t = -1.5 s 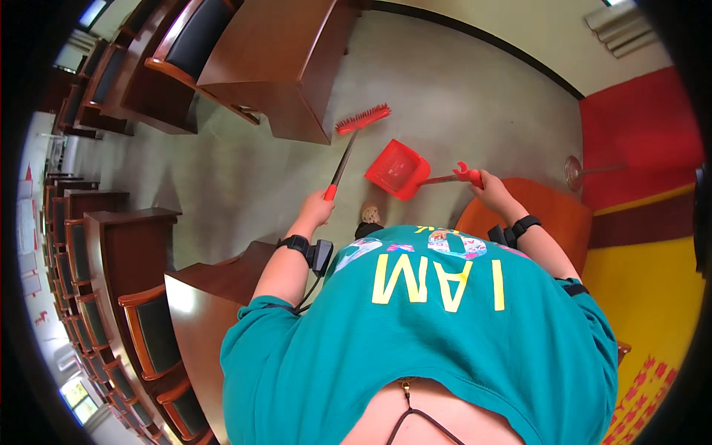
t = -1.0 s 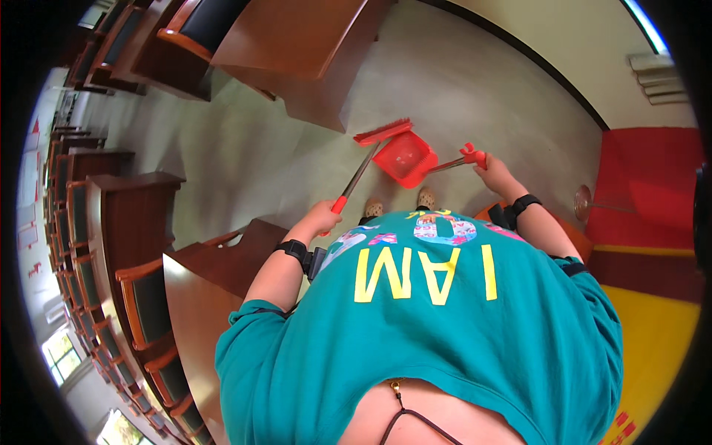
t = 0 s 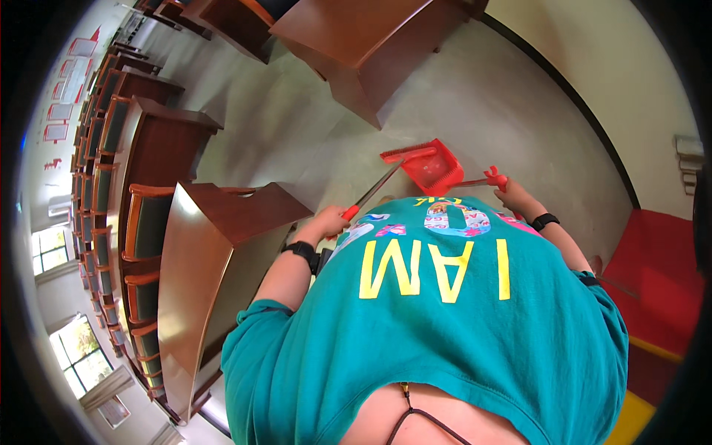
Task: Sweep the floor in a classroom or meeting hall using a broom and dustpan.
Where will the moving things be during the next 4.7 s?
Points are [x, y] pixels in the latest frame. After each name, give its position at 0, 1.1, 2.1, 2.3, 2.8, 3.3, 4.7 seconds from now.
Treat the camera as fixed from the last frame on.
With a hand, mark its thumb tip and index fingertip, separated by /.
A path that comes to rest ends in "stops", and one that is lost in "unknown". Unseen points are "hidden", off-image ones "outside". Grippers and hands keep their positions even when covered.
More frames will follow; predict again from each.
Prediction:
red broom with metal handle: [383, 180] [316, 155] [330, 205] [309, 199] [298, 155] [335, 173] [306, 212]
red long-handled dustpan: [438, 171] [392, 175] [402, 179] [402, 178] [397, 176] [401, 172] [397, 180]
left hand: [349, 222]/[351, 218] [318, 190]/[319, 196] [326, 261]/[326, 254] [318, 240]/[318, 238] [309, 184]/[310, 186] [337, 218]/[337, 219] [318, 244]/[317, 243]
right hand: [494, 193]/[499, 187] [471, 176]/[476, 167] [477, 178]/[481, 169] [477, 179]/[482, 172] [488, 191]/[493, 182] [482, 190]/[488, 182] [481, 189]/[490, 181]

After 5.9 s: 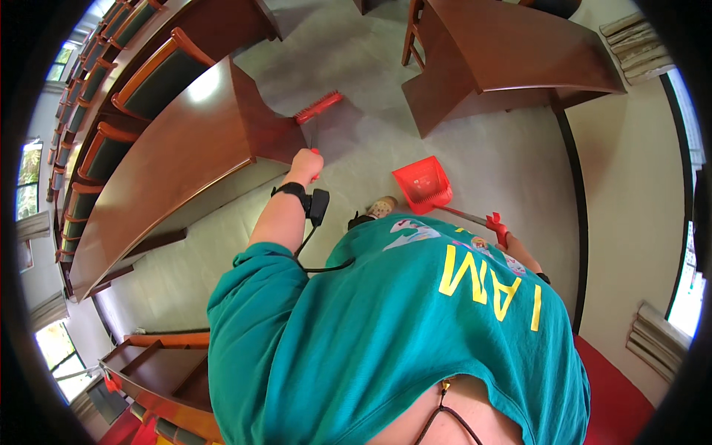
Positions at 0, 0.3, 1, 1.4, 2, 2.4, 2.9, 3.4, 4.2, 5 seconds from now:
red broom with metal handle: [314, 131] [331, 146] [367, 183] [339, 188] [374, 191] [363, 210] [338, 180] [297, 129] [313, 85] [366, 48]
red long-handled dustpan: [427, 189] [418, 188] [423, 194] [424, 194] [425, 196] [426, 197] [418, 190] [383, 138] [387, 81] [380, 80]
left hand: [318, 160]/[319, 166] [329, 177]/[328, 180] [331, 218]/[336, 212] [334, 225]/[331, 225] [339, 232]/[344, 226] [343, 243]/[344, 238] [323, 224]/[325, 220] [307, 162]/[307, 161] [318, 122]/[316, 123] [348, 76]/[349, 78]
right hand: [497, 247]/[504, 242] [497, 247]/[502, 239] [498, 235]/[502, 224] [497, 233]/[502, 224] [497, 232]/[502, 222] [496, 229]/[501, 221] [486, 209]/[491, 203] [462, 153]/[469, 147] [436, 85]/[443, 82] [443, 110]/[446, 108]

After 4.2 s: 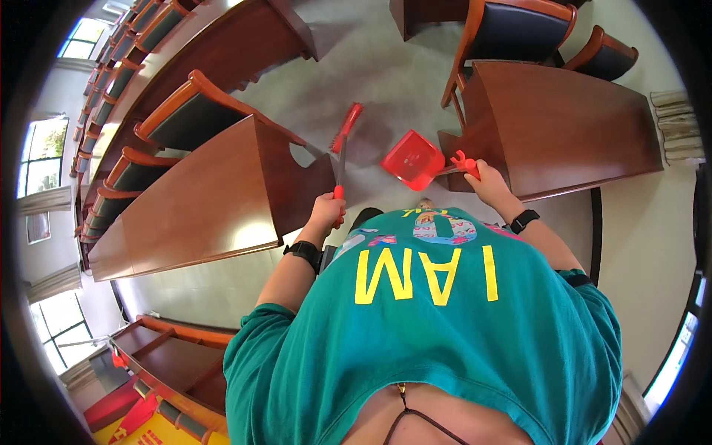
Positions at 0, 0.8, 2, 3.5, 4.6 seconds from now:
red broom with metal handle: [342, 159] [401, 112] [412, 104] [371, 116] [347, 153]
left hand: [344, 202]/[343, 201] [379, 147]/[380, 147] [385, 134]/[385, 135] [348, 148]/[347, 151] [334, 195]/[335, 193]
right hand: [467, 177]/[476, 171] [469, 205]/[473, 199] [475, 205]/[480, 201] [480, 202]/[484, 199] [479, 197]/[481, 191]

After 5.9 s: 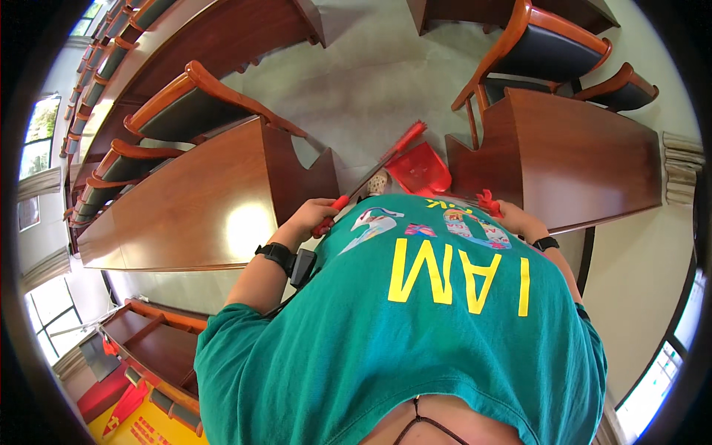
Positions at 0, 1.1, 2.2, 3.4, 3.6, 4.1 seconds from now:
red broom with metal handle: [373, 171] [354, 165] [313, 118] [321, 68] [314, 72] [348, 69]
red long-handled dustpan: [424, 175] [423, 175] [403, 150] [413, 82] [417, 80] [418, 73]
left hand: [336, 215]/[340, 207] [321, 207]/[326, 198] [313, 146]/[312, 144] [312, 100]/[311, 102] [318, 98]/[316, 99] [341, 95]/[340, 96]
right hand: [490, 221]/[492, 211] [493, 218]/[495, 210] [489, 182]/[494, 176] [459, 86]/[466, 81] [461, 83]/[468, 79] [469, 88]/[475, 85]

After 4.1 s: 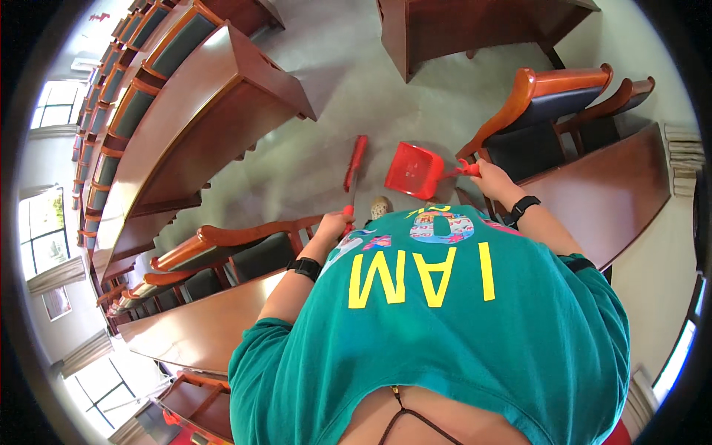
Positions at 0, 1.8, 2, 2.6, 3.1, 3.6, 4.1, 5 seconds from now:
red broom with metal handle: [353, 187] [363, 176] [359, 162] [357, 150] [360, 165] [370, 125] [387, 124] [415, 72]
red long-handled dustpan: [421, 171] [411, 165] [415, 158] [420, 154] [419, 153] [428, 149] [439, 141] [424, 125]
left hand: [354, 219]/[353, 217] [340, 214]/[342, 208] [333, 207]/[336, 201] [336, 191]/[334, 189] [323, 207]/[328, 193] [333, 162]/[339, 156] [336, 147]/[345, 141] [377, 89]/[381, 92]
right hand: [473, 179]/[479, 170] [461, 180]/[471, 173] [456, 181]/[467, 182] [448, 180]/[457, 175] [447, 182]/[457, 179] [442, 179]/[452, 180] [440, 181]/[449, 186] [441, 193]/[451, 194]

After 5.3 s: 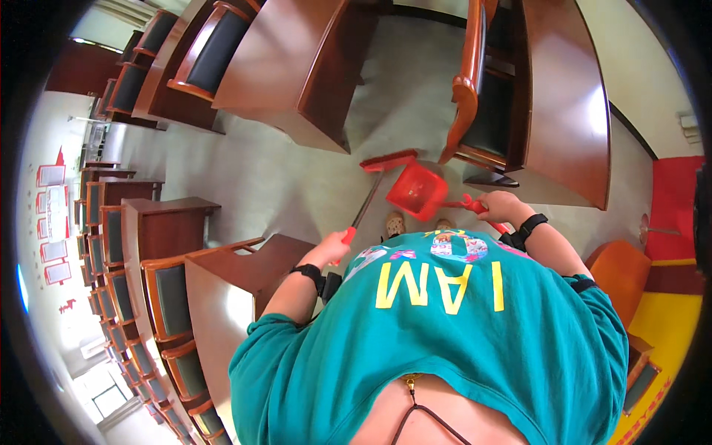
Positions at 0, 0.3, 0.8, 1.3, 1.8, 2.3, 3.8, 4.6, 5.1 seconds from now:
red broom with metal handle: [369, 196] [382, 224] [362, 216] [380, 235] [358, 244] [311, 246] [330, 263] [352, 285] [355, 335]
red long-handled dustpan: [422, 192] [426, 198] [427, 199] [427, 202] [423, 206] [406, 200] [341, 214] [352, 211] [352, 209]
left hand: [349, 246]/[351, 238] [363, 274]/[363, 261] [353, 269]/[352, 264] [378, 277]/[372, 269] [364, 300]/[359, 285] [335, 282]/[329, 272] [355, 296]/[352, 290] [393, 304]/[387, 305] [396, 330]/[394, 327]
right hand: [480, 221]/[478, 203] [479, 218]/[475, 202] [480, 219]/[478, 204] [480, 213]/[476, 198] [478, 200]/[478, 196] [471, 193]/[469, 189] [381, 148]/[374, 149] [385, 141]/[384, 138] [387, 135]/[385, 130]

